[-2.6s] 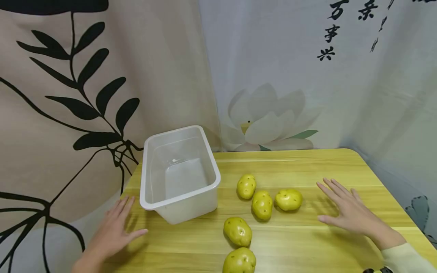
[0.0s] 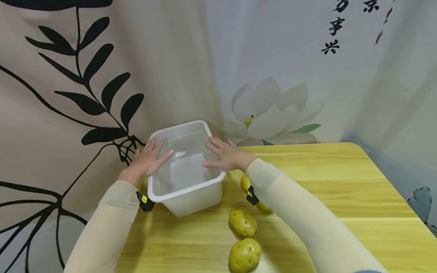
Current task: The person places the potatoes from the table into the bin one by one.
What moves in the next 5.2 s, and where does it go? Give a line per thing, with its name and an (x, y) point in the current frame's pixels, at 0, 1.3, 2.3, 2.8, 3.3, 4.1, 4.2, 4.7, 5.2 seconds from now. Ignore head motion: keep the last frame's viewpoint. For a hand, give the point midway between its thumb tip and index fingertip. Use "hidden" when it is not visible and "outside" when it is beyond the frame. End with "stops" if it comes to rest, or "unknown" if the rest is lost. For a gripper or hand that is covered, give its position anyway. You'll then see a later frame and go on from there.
white plastic bin: (186, 168) (197, 174) (209, 178) (210, 178) (210, 178) (209, 185) stops
left hand: (163, 145) (173, 147) (184, 148) (185, 148) (185, 149) (185, 154) stops
right hand: (200, 152) (216, 163) (228, 169) (230, 169) (231, 169) (230, 177) (231, 179) (233, 181) (236, 180)

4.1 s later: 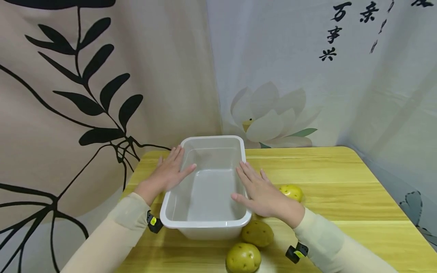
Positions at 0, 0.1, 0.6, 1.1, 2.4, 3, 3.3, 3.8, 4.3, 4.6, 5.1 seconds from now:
yellow potato: (290, 194) (290, 194) (290, 194) (290, 194) (290, 194) (290, 194) (286, 195) (285, 193) (283, 189) (283, 189) (285, 186)
right hand: (231, 180) (231, 181) (233, 183) (236, 182) (273, 180) (272, 192) (273, 195) (273, 194) (271, 192) (272, 191) (274, 186)

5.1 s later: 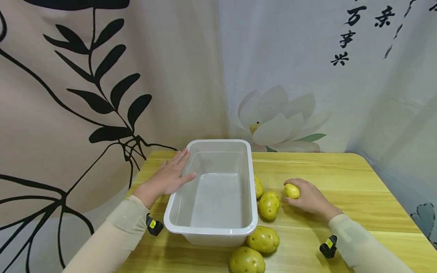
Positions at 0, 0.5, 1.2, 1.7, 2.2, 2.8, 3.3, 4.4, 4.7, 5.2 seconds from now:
yellow potato: (293, 191) (292, 187) (281, 177) (261, 167) (241, 169) (222, 172) (211, 177) (202, 202) (205, 205) (215, 224)
right hand: (280, 191) (277, 186) (265, 177) (245, 170) (227, 174) (209, 179) (197, 182) (189, 207) stops

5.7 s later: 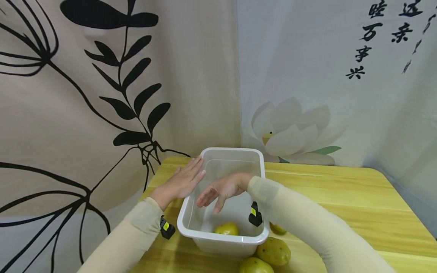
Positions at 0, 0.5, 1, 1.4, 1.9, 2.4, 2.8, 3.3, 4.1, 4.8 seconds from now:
yellow potato: (278, 227) (278, 227) (278, 227) (278, 227) (278, 227) (278, 227) (278, 227) (278, 227) (285, 213) (289, 214)
right hand: (201, 209) (204, 204) (209, 199) (226, 187) (269, 175) (283, 179) (283, 186) (277, 198) (272, 216) (275, 219)

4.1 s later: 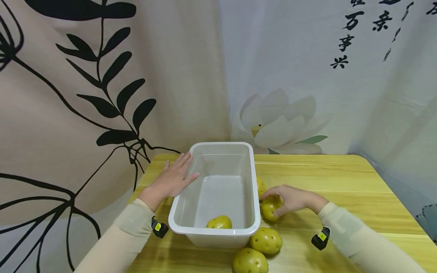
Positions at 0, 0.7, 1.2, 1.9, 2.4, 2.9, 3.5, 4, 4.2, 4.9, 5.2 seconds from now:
yellow potato: (272, 208) (274, 208) (283, 208) (293, 204) (291, 205) (289, 205) (289, 205) (288, 205) (288, 204) (290, 198) (290, 197)
right hand: (263, 207) (266, 210) (276, 207) (286, 202) (281, 204) (277, 207) (277, 207) (277, 208) (276, 207) (277, 199) (278, 199)

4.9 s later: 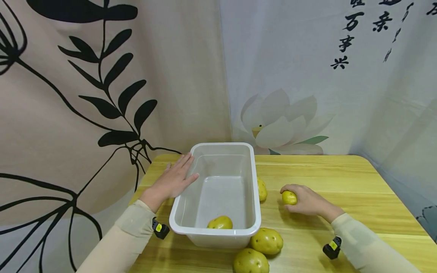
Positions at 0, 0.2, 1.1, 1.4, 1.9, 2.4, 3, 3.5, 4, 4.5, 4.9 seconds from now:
yellow potato: (290, 198) (290, 197) (289, 192) (289, 189) (288, 182) (282, 177) (265, 171) (249, 170) (233, 173) (225, 178) (221, 178)
right hand: (278, 200) (278, 199) (276, 195) (275, 191) (273, 185) (266, 180) (251, 175) (235, 176) (220, 181) (212, 186) (205, 184)

